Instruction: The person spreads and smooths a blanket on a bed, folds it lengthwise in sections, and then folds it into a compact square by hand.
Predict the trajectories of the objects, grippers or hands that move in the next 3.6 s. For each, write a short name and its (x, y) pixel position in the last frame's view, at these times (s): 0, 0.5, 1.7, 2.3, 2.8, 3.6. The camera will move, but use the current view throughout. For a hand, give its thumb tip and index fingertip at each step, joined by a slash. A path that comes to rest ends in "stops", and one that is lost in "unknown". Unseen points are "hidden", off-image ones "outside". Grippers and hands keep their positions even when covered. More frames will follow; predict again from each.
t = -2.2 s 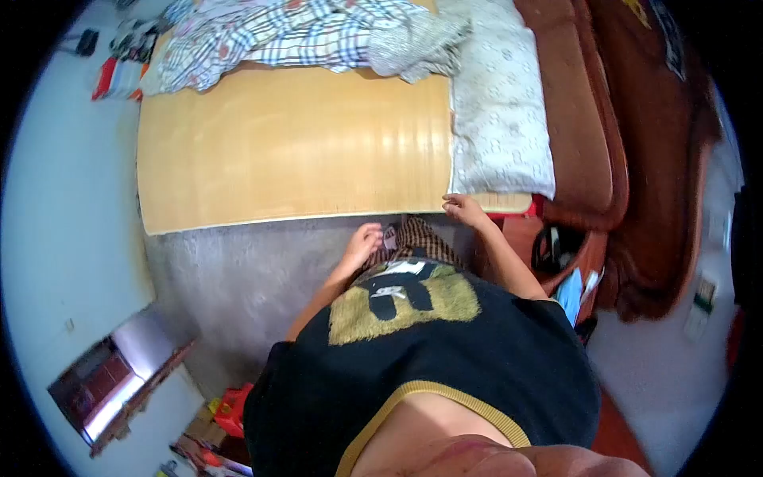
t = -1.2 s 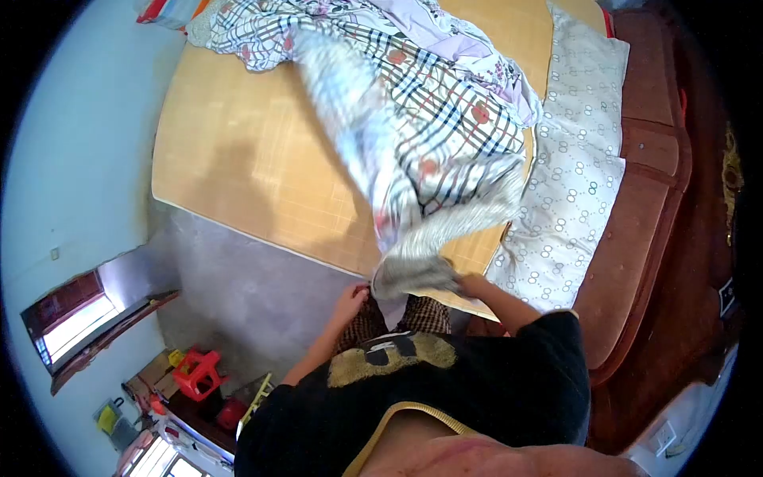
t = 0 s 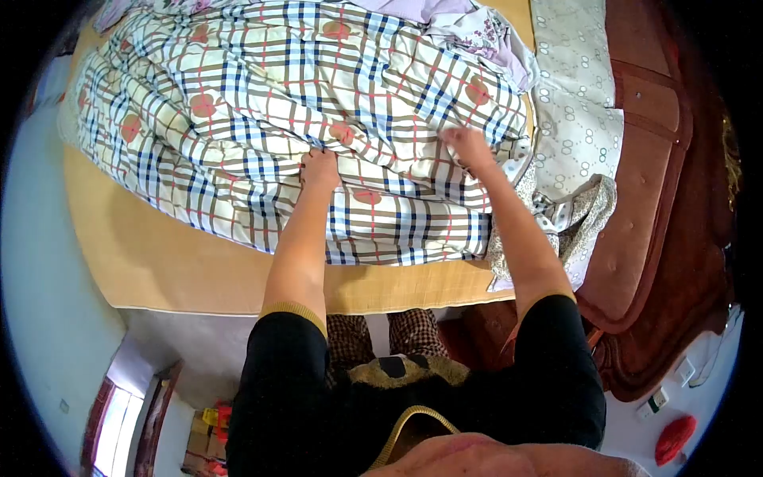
plaid blanket with apple print: (304, 131) (281, 113) (306, 147) (272, 226) (230, 377) outside
lilac floral sheet: (459, 24) outside (550, 52) stops
left hand: (334, 178)/(326, 155) (329, 171)/(324, 162) (329, 172)/(327, 159) (272, 261)/(268, 254) (244, 244)/(257, 224) (247, 453)/(251, 432)
right hand: (441, 141)/(444, 127) (443, 42)/(467, 30) (417, 274)/(414, 269) (446, 274)/(432, 260) (479, 388)/(459, 358) (455, 373)/(424, 352)

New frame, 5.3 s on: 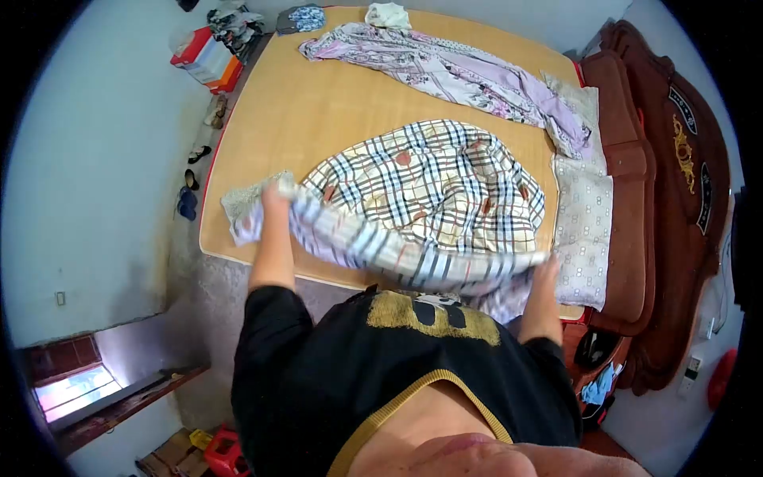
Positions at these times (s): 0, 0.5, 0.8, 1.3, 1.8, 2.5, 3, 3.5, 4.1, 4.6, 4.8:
plaid blanket with apple print: (417, 203) (447, 114) (466, 119) (440, 166) (451, 73) (466, 17) (441, 121) (441, 121) (366, 79) (321, 44) (311, 39)

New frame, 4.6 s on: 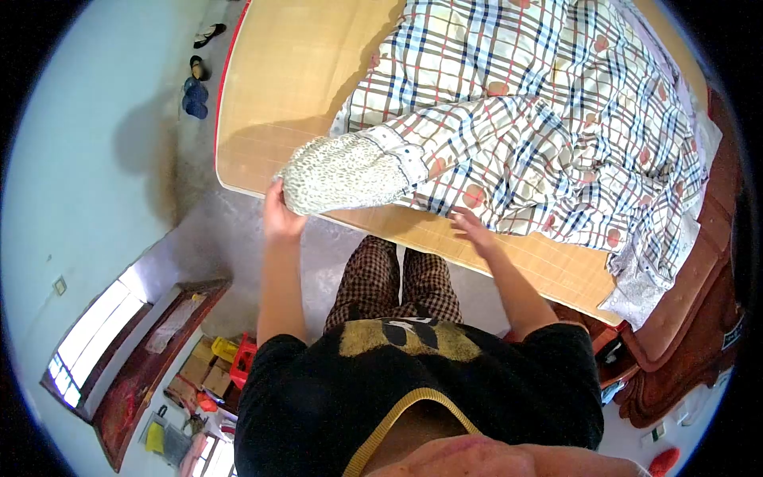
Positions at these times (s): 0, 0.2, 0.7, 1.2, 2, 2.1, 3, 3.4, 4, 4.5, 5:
plaid blanket with apple print: (525, 125) (525, 128) (525, 125) (500, 127) (497, 94) (477, 105) (484, 118) (488, 114) (504, 115) (509, 131) (504, 114)
left hand: (279, 179)/(294, 164) (301, 190)/(319, 170) (300, 129)/(295, 123) (370, 163)/(337, 158) unknown
right hand: (456, 216)/(452, 212) (420, 197)/(409, 190) (487, 98)/(481, 94) (404, 178)/(404, 159) (454, 267)/(434, 226) (371, 226)/(351, 195) (464, 209)/(465, 211) (472, 192)/(474, 200) (437, 76)/(437, 72) (502, 84)/(508, 77) (541, 69)/(536, 56)

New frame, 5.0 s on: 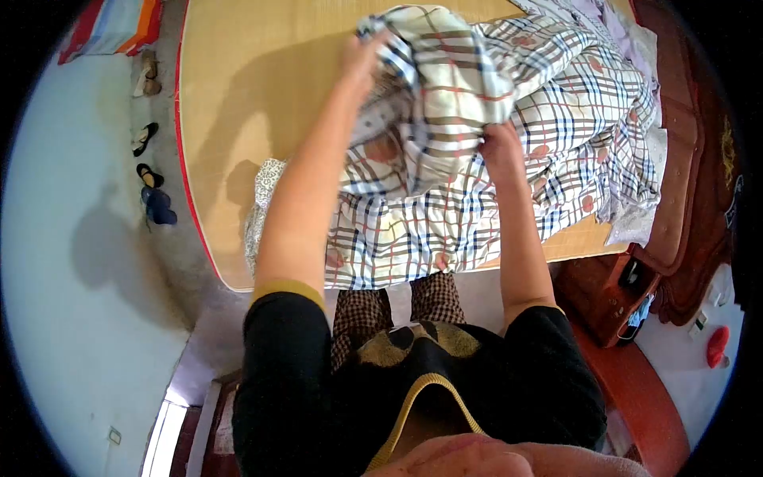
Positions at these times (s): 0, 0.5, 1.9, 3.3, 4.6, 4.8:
plaid blanket with apple print: (465, 155) (437, 181) hidden (368, 175) (385, 173) (391, 180)
right hand: (487, 126)/(479, 111) outside unknown

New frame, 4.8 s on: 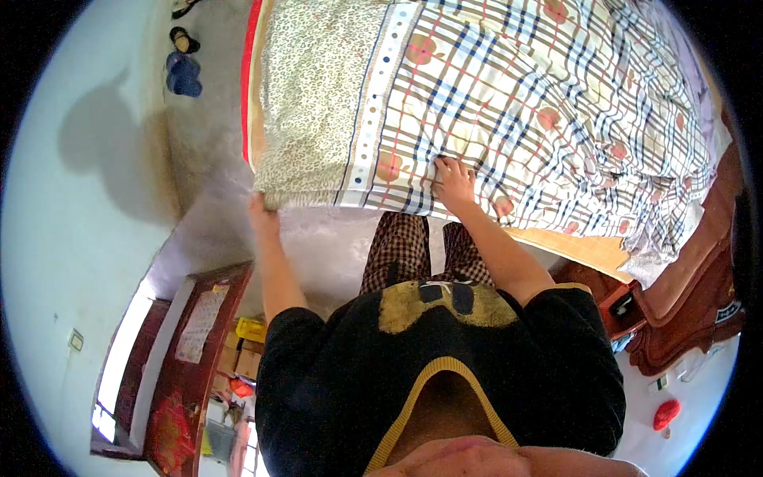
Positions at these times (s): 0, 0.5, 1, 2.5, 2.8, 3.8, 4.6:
plaid blanket with apple print: (483, 113) (518, 124) (484, 76) (484, 76) (665, 211) (689, 230) (669, 245)
left hand: (262, 192)/(263, 186) (240, 199)/(238, 198) (460, 170)/(464, 158) (618, 250)/(623, 238) (632, 249)/(625, 236) (672, 216)/(676, 207) (682, 243)/(685, 239)
right hand: (439, 185)/(439, 161) (489, 195)/(488, 178) (543, 225)/(547, 215) (640, 277)/(638, 273) (669, 263)/(668, 262) (664, 292)/(668, 283) (667, 276)/(663, 272)

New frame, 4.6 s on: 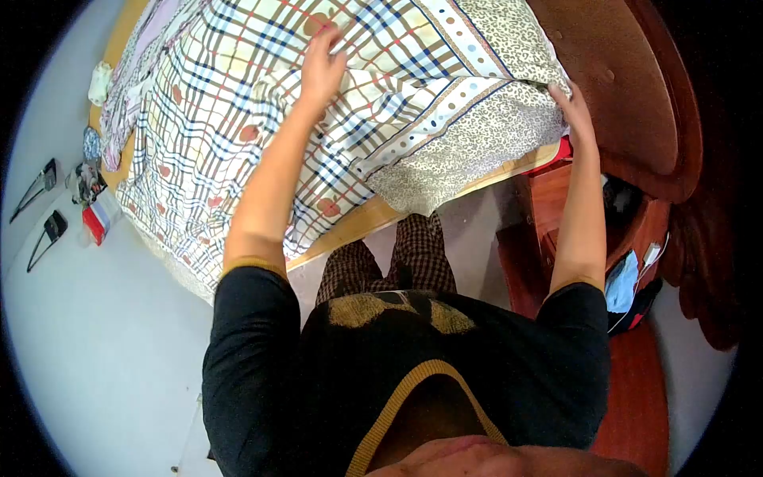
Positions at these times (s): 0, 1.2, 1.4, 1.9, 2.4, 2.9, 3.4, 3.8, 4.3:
plaid blanket with apple print: (316, 125) (302, 93) (298, 106) (303, 158) (253, 189) (252, 196) (244, 188) (264, 152) (271, 108)
left hand: (340, 55)/(338, 35) (372, 77)/(363, 60) (428, 139)/(413, 98) (340, 167)/(340, 154) (248, 217)/(245, 210) (227, 224)/(228, 218) (224, 207)/(214, 197) (302, 204)/(295, 188) (320, 147)/(314, 129)
right hand: (548, 86)/(563, 80) (574, 85)/(572, 87) (555, 67)/(556, 64) (605, 126)/(620, 132) (287, 157)/(286, 155) (282, 143)/(276, 138) (268, 131)/(260, 117) (337, 85)/(338, 74) outside

